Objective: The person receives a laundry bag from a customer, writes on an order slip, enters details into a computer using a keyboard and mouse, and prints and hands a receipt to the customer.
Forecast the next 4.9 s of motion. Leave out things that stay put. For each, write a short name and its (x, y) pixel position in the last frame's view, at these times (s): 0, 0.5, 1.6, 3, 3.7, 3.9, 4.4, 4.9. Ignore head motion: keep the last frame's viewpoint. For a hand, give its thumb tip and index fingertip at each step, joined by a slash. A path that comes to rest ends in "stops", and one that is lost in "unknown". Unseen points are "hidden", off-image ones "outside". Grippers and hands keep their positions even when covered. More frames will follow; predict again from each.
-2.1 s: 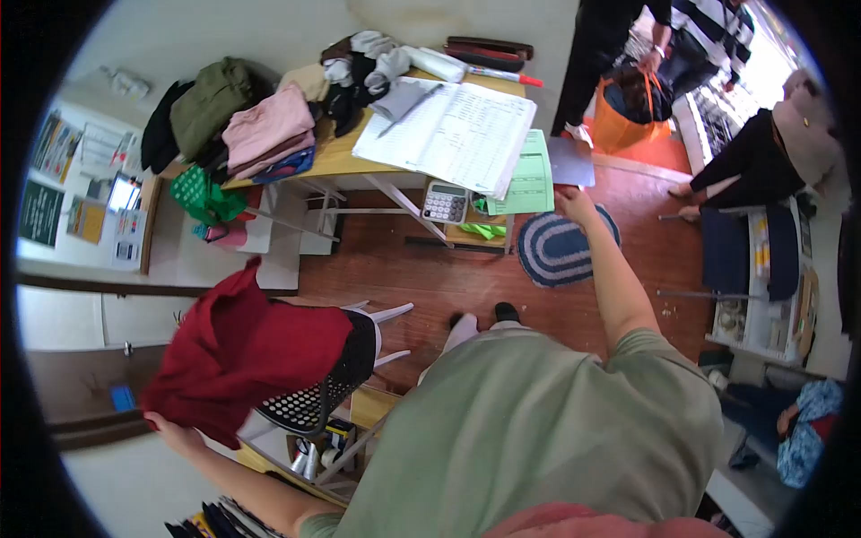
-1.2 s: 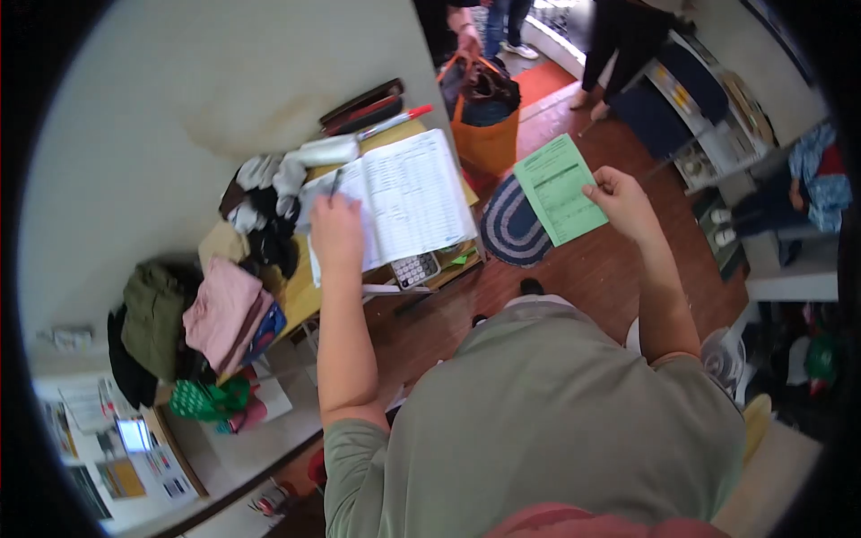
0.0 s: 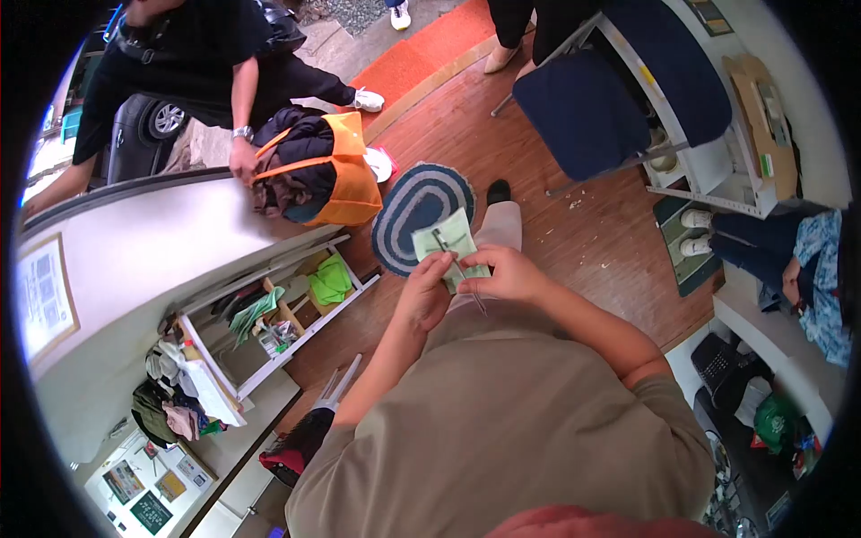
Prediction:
green order slip: (449, 247) (546, 220) (438, 154) (327, 123) (423, 128) (425, 130) (424, 130) (350, 146)
ballpoint pen: (465, 280) (561, 230) (463, 152) (356, 91) (442, 100) (447, 101) (445, 102) (368, 100)
orange bag of laundry: (318, 167) (318, 167) (314, 161) (354, 137) (440, 147) (444, 145) (444, 146) (422, 142)
red weighing scale with metal tray: (379, 164) (379, 164) (379, 164) (379, 164) (379, 164) (352, 180) (369, 183) (379, 176)
left hand: (446, 261)/(453, 257) (525, 228)/(512, 224) (270, 187)/(269, 191) (330, 141)/(322, 140) (357, 198)/(377, 203) (363, 193)/(364, 194) (374, 193)/(374, 193) (412, 194)/(394, 191)
right hand: (462, 287)/(463, 268) (558, 225)/(556, 230) (452, 162)/(448, 150) (345, 105)/(325, 121) (436, 113)/(427, 118) (441, 117)/(431, 121) (439, 116)/(431, 120) (362, 121)/(356, 129)

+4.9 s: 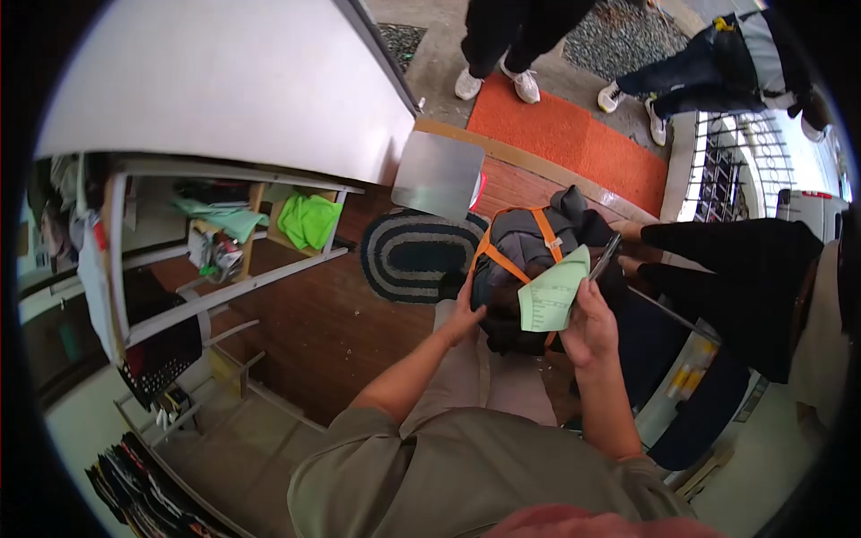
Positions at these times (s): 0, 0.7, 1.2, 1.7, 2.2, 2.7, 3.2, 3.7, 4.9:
green order slip: (552, 292) (412, 145) (386, 136) (387, 132) (507, 323) (560, 400) (562, 378) (464, 284) (535, 375)
ballpoint pen: (604, 258) (469, 93) (420, 77) (432, 80) (541, 293) (576, 387) (580, 373) (470, 252) (542, 361)
orange bag of laundry: (538, 262) (419, 183) (405, 171) (427, 174) (451, 164) (431, 171) (425, 164) (439, 178) (426, 168)
left hand: (489, 306)/(472, 269) (402, 238)/(362, 206) (357, 198)/(353, 187) (430, 201)/(380, 157) (413, 183)/(369, 164) (406, 178)/(359, 146) (383, 174)/(356, 166) (354, 168)/(334, 155) (361, 214)/(311, 199)
right hand: (584, 280)/(567, 267) (456, 131)/(429, 123) (405, 107)/(391, 107) (416, 108)/(403, 108) (536, 320)/(521, 322) (572, 395)/(563, 396) (573, 381)/(569, 369) (472, 271)/(464, 269) (544, 374)/(544, 373)

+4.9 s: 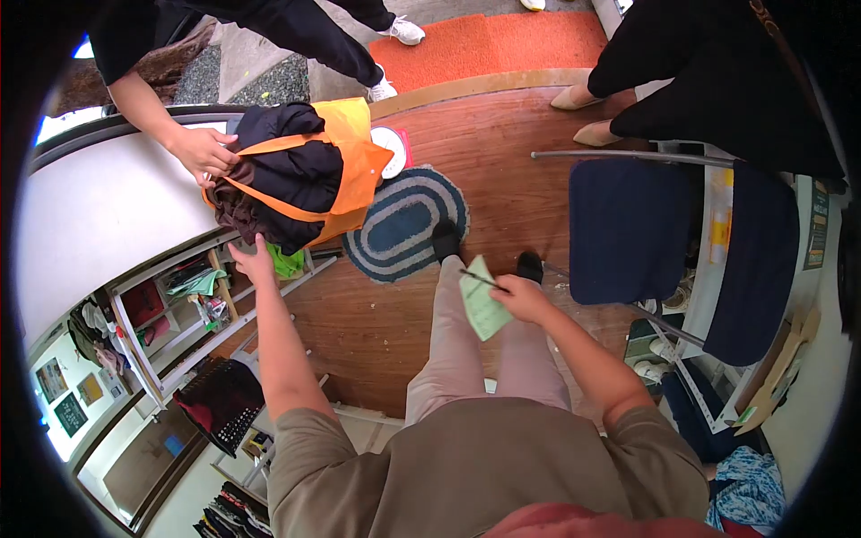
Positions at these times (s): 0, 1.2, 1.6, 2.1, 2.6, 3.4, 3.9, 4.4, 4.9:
green order slip: (483, 299) (220, 414) (142, 368) (137, 382) (138, 383) (135, 383) (135, 382) (142, 400) (150, 390)
ballpoint pen: (484, 280) (379, 357) (140, 393) (111, 353) (114, 353) (111, 347) (111, 348) (131, 370) (135, 365)
left hand: (259, 233)/(227, 243) (214, 418)/(211, 411) (136, 379)/(133, 375) (150, 397)/(141, 387) (154, 403)/(141, 388) (155, 406)/(139, 389) (157, 407)/(140, 389) (165, 422)/(143, 404) (169, 407)/(147, 395)
right hand: (490, 294)/(497, 293) (360, 344)/(360, 352) (136, 387)/(140, 379) (126, 374)/(133, 367) (126, 365)/(132, 363) (124, 359)/(130, 358) (123, 360)/(129, 360) (132, 384)/(134, 375) (136, 379)/(137, 370)

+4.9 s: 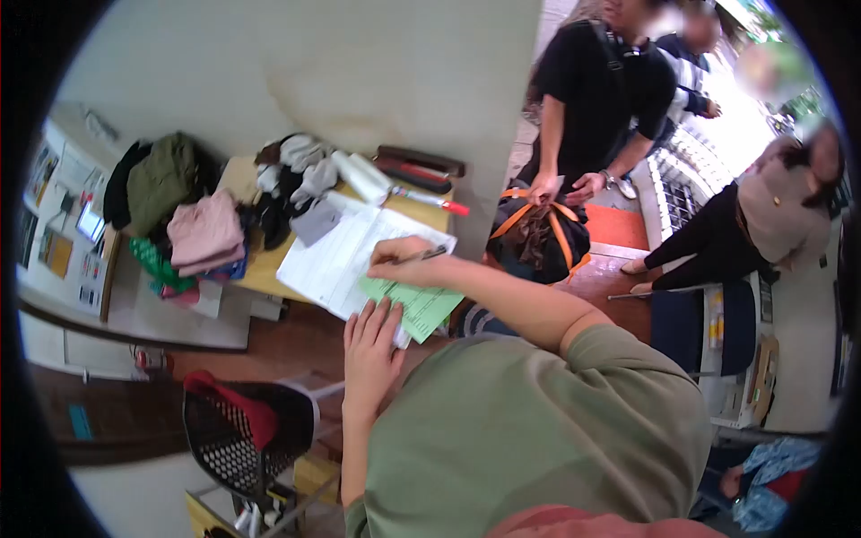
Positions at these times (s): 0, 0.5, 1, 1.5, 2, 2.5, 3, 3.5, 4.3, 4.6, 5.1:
green order slip: (417, 301) (411, 302) (407, 302) (407, 302) (409, 296) (407, 297) (395, 288) stops
ballpoint pen: (420, 257) (409, 239) (408, 225) (405, 226) (421, 222) (413, 214) (409, 219) (405, 216) stops
right hand: (372, 276)/(376, 270) (355, 271)/(367, 267) (370, 259)/(398, 265) (372, 257)/(398, 261) (364, 252)/(389, 258) (376, 251)/(398, 260) (358, 262)/(380, 262) (367, 249)/(395, 260) stops

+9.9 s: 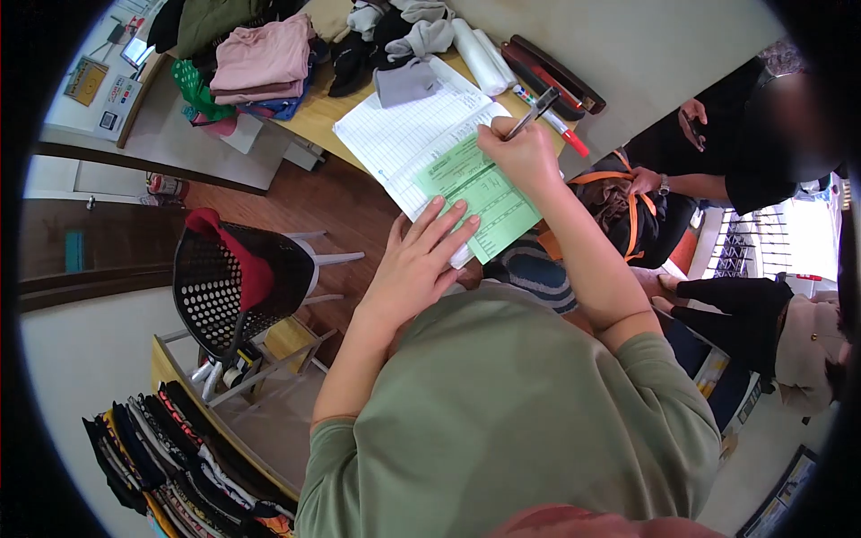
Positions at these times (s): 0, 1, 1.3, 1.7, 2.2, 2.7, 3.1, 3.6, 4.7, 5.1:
ballpoint pen: (531, 114) (539, 115) (537, 116) (540, 115) (507, 130) (503, 134) (503, 135) (511, 124) (509, 126) (523, 117)
right hand: (481, 131)/(500, 148) (485, 127)/(509, 147) (487, 128)/(507, 146) (486, 125)/(512, 145) (449, 155)/(471, 170) (449, 153)/(472, 169) (450, 153)/(475, 169) (457, 148)/(483, 165) (457, 150)/(481, 166) (461, 144)/(481, 158)

